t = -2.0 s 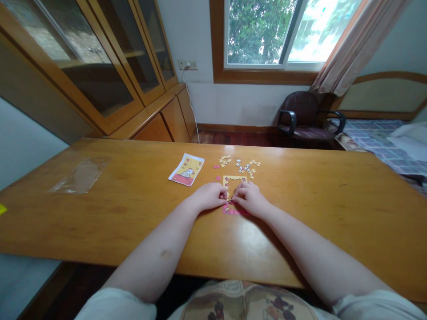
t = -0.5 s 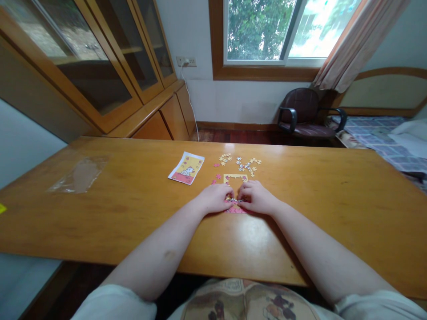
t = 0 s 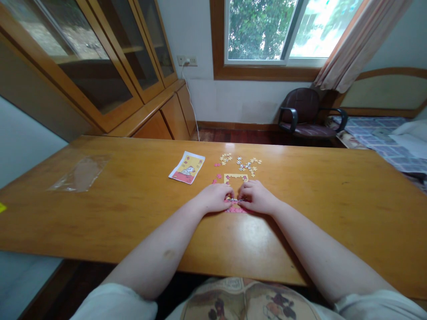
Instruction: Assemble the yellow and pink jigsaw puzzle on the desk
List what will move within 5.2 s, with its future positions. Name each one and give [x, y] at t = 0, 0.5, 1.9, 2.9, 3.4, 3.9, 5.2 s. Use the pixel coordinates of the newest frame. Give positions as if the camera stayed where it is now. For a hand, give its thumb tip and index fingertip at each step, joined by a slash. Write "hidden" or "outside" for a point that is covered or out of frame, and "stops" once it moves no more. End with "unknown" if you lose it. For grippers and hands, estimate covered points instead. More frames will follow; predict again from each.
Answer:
left hand: [233, 203]/[232, 200] [226, 197]/[229, 199] [227, 201]/[233, 205] [228, 201]/[233, 205] [230, 204]/[228, 208] [229, 206]/[233, 207] [214, 181]/[213, 176]
right hand: [239, 203]/[240, 202] [240, 205]/[237, 205] [239, 205]/[235, 206] [239, 204]/[235, 203] [241, 202]/[241, 203] [246, 201]/[247, 205] [240, 193]/[244, 174]

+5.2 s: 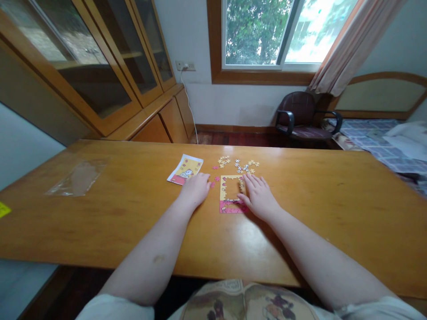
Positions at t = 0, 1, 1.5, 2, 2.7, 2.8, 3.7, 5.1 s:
pink puzzle piece: [212, 184] [211, 183] [231, 198] [240, 205] stops
left hand: [212, 184]/[211, 179] [209, 187]/[211, 186] [230, 200]/[233, 198] [239, 208]/[242, 208] [237, 233]/[239, 211] [238, 234]/[240, 211] [238, 231]/[241, 210] [238, 225]/[239, 204]
right hand: [237, 195]/[242, 177] [241, 189]/[240, 180] [242, 188]/[240, 180] [242, 188]/[240, 179] [248, 185]/[244, 181] [248, 185]/[243, 183] [243, 190]/[248, 194] [243, 190]/[248, 194]

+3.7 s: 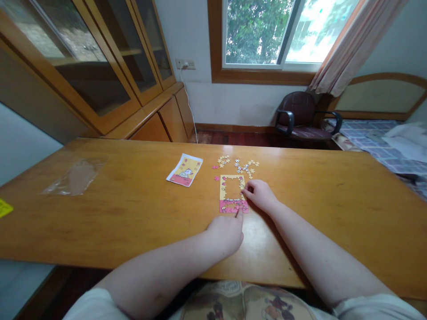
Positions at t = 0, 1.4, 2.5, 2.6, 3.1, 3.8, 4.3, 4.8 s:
pink puzzle piece: [217, 179] [217, 179] [217, 179] [217, 179] [214, 183] [211, 185] [221, 190] [234, 203]
left hand: [238, 231]/[240, 210] [237, 225]/[238, 204] [231, 202]/[231, 202] [221, 191]/[221, 192] [214, 187]/[216, 185] [212, 189]/[211, 188] [219, 190]/[222, 188] [234, 206]/[234, 207]

